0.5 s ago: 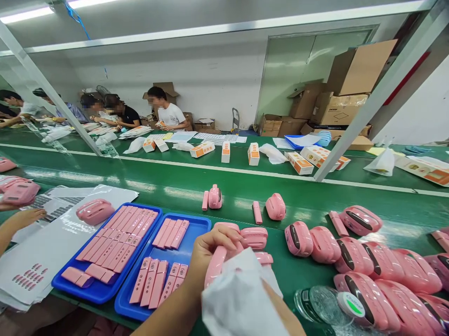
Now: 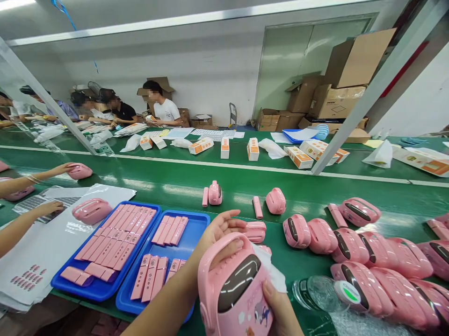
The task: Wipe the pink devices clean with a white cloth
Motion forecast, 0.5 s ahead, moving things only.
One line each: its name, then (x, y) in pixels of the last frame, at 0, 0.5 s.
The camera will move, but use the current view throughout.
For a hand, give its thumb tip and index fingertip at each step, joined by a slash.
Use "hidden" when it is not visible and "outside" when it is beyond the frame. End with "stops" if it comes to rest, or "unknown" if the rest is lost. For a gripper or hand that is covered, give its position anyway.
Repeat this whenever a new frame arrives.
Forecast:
white cloth: (271, 271) (276, 258)
pink speaker with handle: (235, 291) (237, 279)
left hand: (242, 244)/(238, 216) (229, 268)/(237, 257)
right hand: (263, 278)/(243, 252) (253, 269)/(248, 253)

